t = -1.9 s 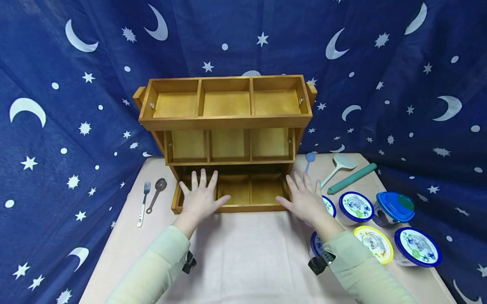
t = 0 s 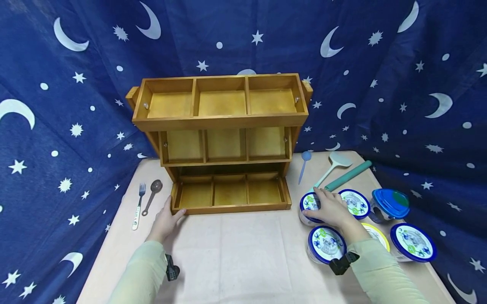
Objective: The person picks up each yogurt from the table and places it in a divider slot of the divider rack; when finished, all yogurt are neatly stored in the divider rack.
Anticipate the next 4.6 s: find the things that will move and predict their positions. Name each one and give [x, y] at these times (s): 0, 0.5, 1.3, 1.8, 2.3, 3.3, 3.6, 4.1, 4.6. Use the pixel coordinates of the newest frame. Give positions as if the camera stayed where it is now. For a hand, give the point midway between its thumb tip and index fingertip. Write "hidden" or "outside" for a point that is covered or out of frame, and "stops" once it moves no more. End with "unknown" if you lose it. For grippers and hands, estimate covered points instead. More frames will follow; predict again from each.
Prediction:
yogurt tub with blue-rimmed lid: [312, 208] [313, 208] [313, 203] [302, 191] [282, 187] [268, 186] stops
right hand: [314, 200] [316, 204] [318, 200] [306, 187] [287, 186] [271, 184] [272, 185] [272, 187] [280, 186]

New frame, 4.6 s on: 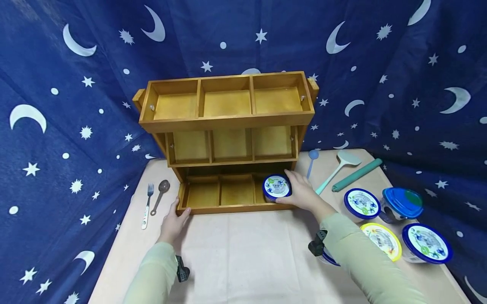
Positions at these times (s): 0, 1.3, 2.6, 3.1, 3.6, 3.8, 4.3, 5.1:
yogurt tub with blue-rimmed lid: [330, 253] [330, 253] [335, 247] [331, 242] [321, 231] [322, 231] [312, 229] [265, 207]
right hand: [286, 186] [323, 217] [329, 246] [327, 243] [320, 230] [322, 231] [315, 228] [267, 207]

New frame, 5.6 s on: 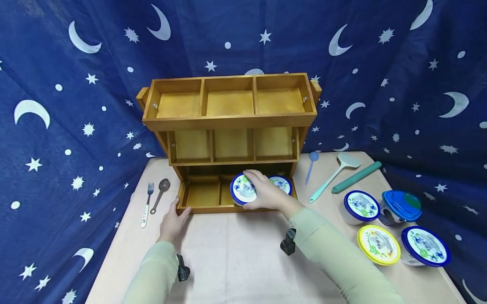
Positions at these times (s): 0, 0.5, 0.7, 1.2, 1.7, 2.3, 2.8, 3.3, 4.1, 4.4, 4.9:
right hand: [247, 190] [245, 187] [242, 188] [240, 191] [240, 191] [243, 192] [261, 193] [295, 184] [344, 187] [358, 195] [365, 204]

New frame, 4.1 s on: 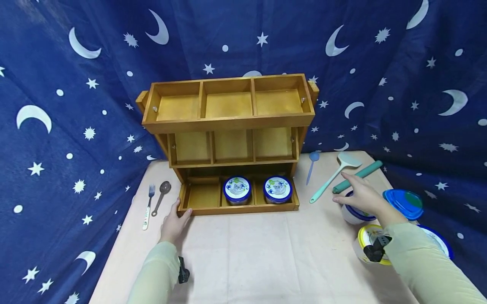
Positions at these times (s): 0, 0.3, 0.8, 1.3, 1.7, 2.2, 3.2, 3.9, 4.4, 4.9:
yogurt tub with blue-rimmed lid: [359, 209] [359, 209] [359, 208] [358, 207] [349, 207] [334, 208] [319, 205] [288, 207] [250, 204] [222, 198]
right hand: [344, 186] [358, 194] [365, 203] [365, 204] [355, 204] [339, 207] [323, 206] [289, 209] [250, 206] [223, 199]

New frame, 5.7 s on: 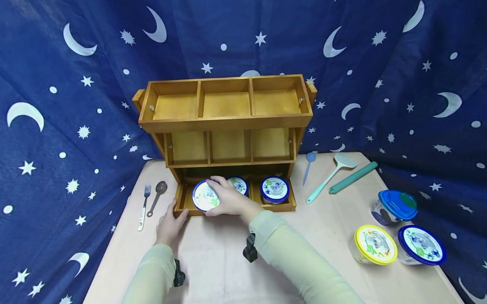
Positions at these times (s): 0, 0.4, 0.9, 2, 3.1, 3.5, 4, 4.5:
right hand: [209, 198] [207, 197] [204, 195] [201, 196] [205, 197] [204, 198] [216, 193] [254, 191]

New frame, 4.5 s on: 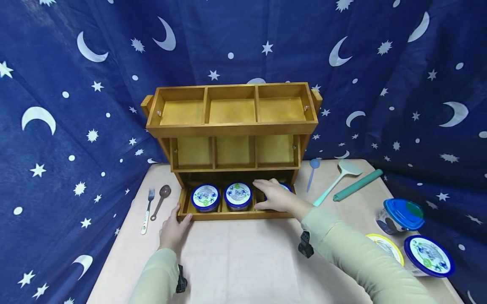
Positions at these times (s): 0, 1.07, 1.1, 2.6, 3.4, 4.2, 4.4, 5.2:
yogurt tub with yellow-rimmed lid: [382, 253] [382, 253] [382, 253] [382, 253] [381, 256] [357, 234] stops
right hand: [258, 196] [326, 197] [327, 197] [370, 235] [366, 241] [345, 225] [344, 224] [358, 234]

